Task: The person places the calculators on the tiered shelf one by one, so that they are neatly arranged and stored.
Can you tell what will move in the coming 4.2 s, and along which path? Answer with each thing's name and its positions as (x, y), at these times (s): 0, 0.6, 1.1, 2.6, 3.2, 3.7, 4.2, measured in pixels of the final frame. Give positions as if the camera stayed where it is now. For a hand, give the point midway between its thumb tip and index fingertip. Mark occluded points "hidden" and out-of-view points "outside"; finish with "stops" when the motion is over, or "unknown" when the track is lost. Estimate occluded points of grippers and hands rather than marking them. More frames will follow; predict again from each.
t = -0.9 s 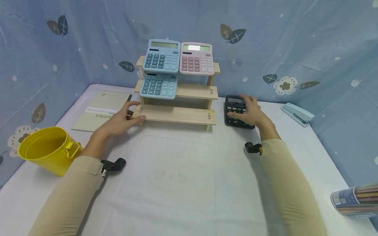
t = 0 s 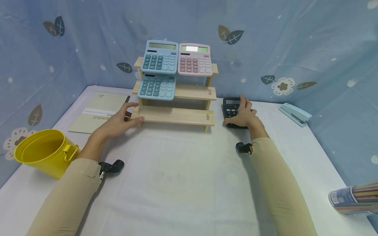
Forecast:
black calculator: (237, 113) (242, 110) (242, 105) (202, 99) (195, 95) (191, 91) (191, 89)
right hand: (235, 107) (241, 103) (243, 99) (201, 98) (192, 95) (186, 92) (189, 93)

